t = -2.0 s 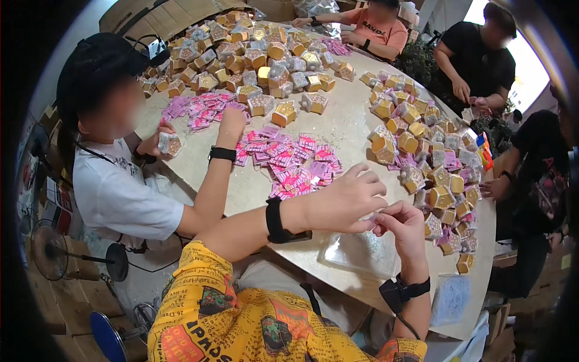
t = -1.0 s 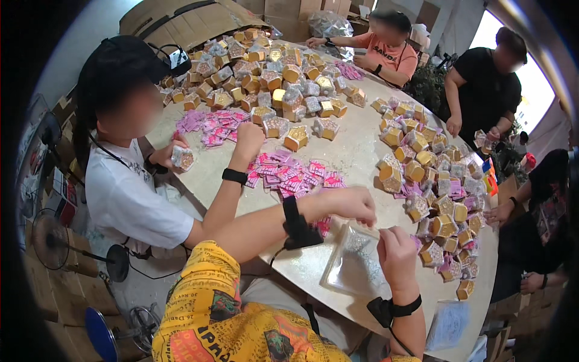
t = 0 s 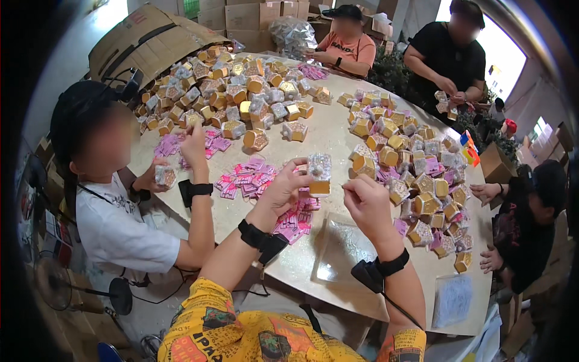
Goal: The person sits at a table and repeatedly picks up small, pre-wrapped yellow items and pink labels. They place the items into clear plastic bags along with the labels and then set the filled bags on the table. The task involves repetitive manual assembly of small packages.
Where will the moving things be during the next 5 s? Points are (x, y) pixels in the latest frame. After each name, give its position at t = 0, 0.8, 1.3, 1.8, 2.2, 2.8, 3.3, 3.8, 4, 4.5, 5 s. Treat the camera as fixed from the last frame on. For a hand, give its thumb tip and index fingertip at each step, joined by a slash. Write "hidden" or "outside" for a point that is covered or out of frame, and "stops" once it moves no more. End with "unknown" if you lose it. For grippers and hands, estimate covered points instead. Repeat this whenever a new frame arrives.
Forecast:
gold glitter house ornament: (318, 174) (320, 180) (322, 181) (323, 186) (320, 192) (320, 194) (321, 199) (326, 213) (401, 156) hidden hidden
pink label: hidden hidden hidden hidden hidden hidden hidden (344, 230) (427, 163) hidden hidden
left hand: (313, 180)/(311, 160) (315, 201)/(316, 174) (312, 198)/(322, 177) (317, 200)/(327, 176) (314, 202)/(327, 176) (316, 203)/(327, 177) (316, 209)/(328, 184) (319, 221)/(330, 200) (317, 203)/(317, 182) (312, 208)/(310, 189) (312, 189)/(304, 174)
right hand: (348, 192)/(350, 190) (343, 195)/(346, 194) (343, 199)/(346, 199) (348, 199)/(352, 199) (347, 200)/(351, 200) (348, 201)/(350, 201) (345, 205)/(347, 203) (340, 218)/(345, 215) (412, 163)/(416, 159) (351, 252)/(351, 245) (359, 247)/(361, 245)

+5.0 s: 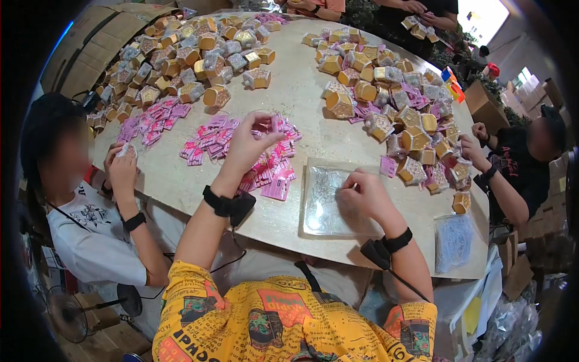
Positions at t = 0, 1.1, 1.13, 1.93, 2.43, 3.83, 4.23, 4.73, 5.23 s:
pink label: (274, 125) (320, 157) (320, 156) (335, 174) (330, 184) hidden (345, 139) (379, 151) hidden
left hand: (282, 136)/(272, 121) (300, 141)/(320, 147) (299, 142)/(319, 147) (333, 159)/(333, 159) (328, 173)/(326, 168) (326, 166)/(322, 164) (329, 149)/(324, 155) (261, 85)/(261, 76) (263, 78)/(259, 62)
right hand: (346, 191)/(348, 189) (336, 174)/(336, 176) (338, 172)/(338, 173) (343, 174)/(345, 171) (348, 171)/(347, 173) (339, 170)/(337, 164) (342, 168)/(343, 162) (376, 169)/(379, 165) (373, 171)/(376, 169)

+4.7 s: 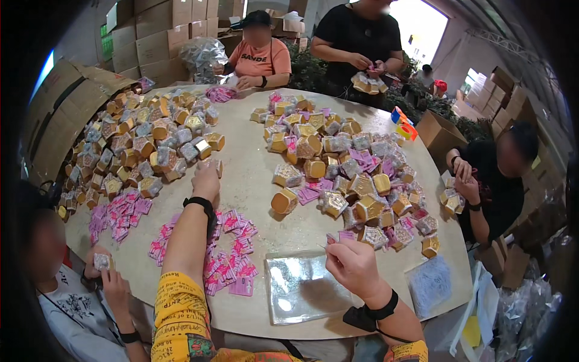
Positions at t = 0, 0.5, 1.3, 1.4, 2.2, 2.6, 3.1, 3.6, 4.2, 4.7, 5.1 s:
gold glitter house ornament: (214, 168) (211, 164) (225, 222) (223, 223) (226, 227) (228, 231) (240, 232) (328, 213) (344, 198) (340, 203) (340, 203)
pink label: (331, 239) hidden hidden hidden hidden hidden (259, 262) (308, 231) (350, 203) hidden hidden
left hand: (215, 173)/(214, 163) (215, 168)/(210, 151) (209, 209)/(227, 208) (209, 211)/(227, 208) (215, 214)/(228, 212) (216, 216)/(229, 213) (228, 218)/(243, 219) (241, 263)/(237, 242) (244, 267)/(237, 246) (246, 260)/(241, 245) (247, 253)/(243, 235)
right hand: (330, 256)/(332, 254) (326, 262)/(329, 262) (252, 241)/(255, 239) (249, 241)/(253, 239) (249, 240)/(254, 237) (250, 242)/(252, 239) (260, 235)/(262, 238) (319, 234)/(320, 223) (355, 206)/(352, 199) (317, 282)/(316, 279) (324, 276)/(327, 273)

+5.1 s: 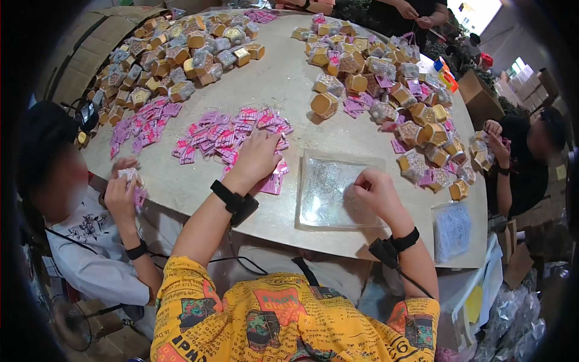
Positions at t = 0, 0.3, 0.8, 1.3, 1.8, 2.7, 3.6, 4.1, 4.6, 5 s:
pink label: hidden hidden (275, 121) (328, 159) (325, 173) (329, 175) (327, 177) hidden hidden hidden
left hand: (279, 155)/(278, 137) (280, 145)/(277, 131) (264, 119)/(274, 115) (325, 156)/(330, 148) (322, 158)/(322, 143) (322, 169)/(319, 166) (335, 154)/(333, 154) (356, 182)/(372, 169) (350, 193)/(349, 192) (353, 183)/(349, 191)
right hand: (356, 188)/(359, 186) (355, 189)/(358, 187) (358, 178)/(357, 164) (368, 155)/(375, 148) (349, 155)/(352, 150) (344, 165)/(343, 162) (348, 150)/(346, 154) (368, 171)/(365, 175) (366, 194)/(362, 192) (368, 194)/(364, 187)

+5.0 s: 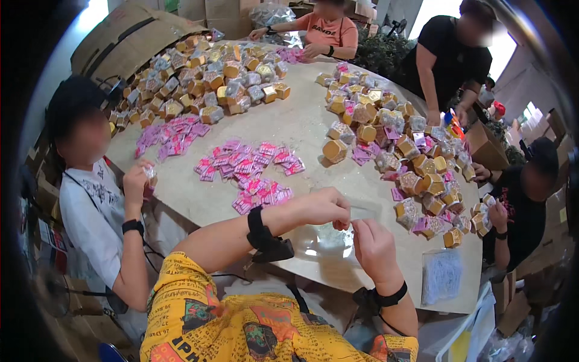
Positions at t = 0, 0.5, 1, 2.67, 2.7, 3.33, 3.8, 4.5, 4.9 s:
gold glitter house ornament: hidden hidden hidden hidden hidden hidden hidden (282, 134) (286, 178)
left hand: (347, 220)/(343, 227) (334, 156)/(326, 139) (375, 152)/(367, 137) (212, 77)/(198, 70) (218, 78)/(204, 70) (261, 79)/(253, 72) (300, 90)/(295, 81) (327, 100)/(332, 82) (328, 109)/(330, 106)
right hand: (359, 231)/(356, 224) (394, 246)/(395, 243) (390, 245)/(390, 241) (388, 215)/(383, 204) (388, 215)/(383, 203) (387, 214)/(384, 208) (392, 221)/(388, 207) (401, 229)/(397, 220) (401, 238)/(400, 224)

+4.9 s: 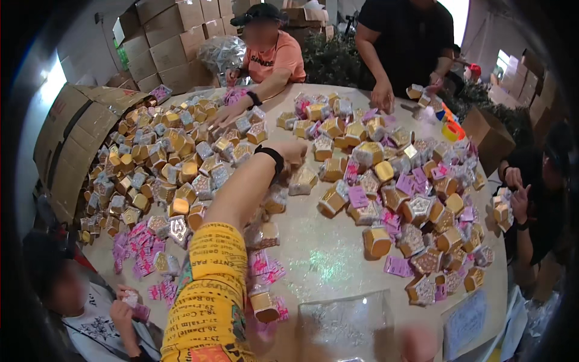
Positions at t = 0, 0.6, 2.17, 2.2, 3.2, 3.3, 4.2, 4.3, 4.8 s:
gold glitter house ornament: hidden (291, 165) (316, 282) (315, 284) (316, 300) (319, 294) hidden hidden hidden
left hand: (299, 163)/(301, 156) (307, 188)/(307, 174) (310, 287)/(303, 270) (312, 289)/(302, 270) (312, 304)/(302, 280) (312, 307)/(298, 278) (272, 343)/(262, 314) (271, 338)/(257, 310) (275, 342)/(263, 323)
right hand: (412, 333)/(409, 325) (415, 351)/(415, 350) (341, 309)/(342, 306) (342, 309)/(342, 305) (333, 316)/(336, 318) (339, 304)/(342, 305) (347, 319)/(348, 308) (352, 312)/(354, 308) (344, 306)/(348, 300)

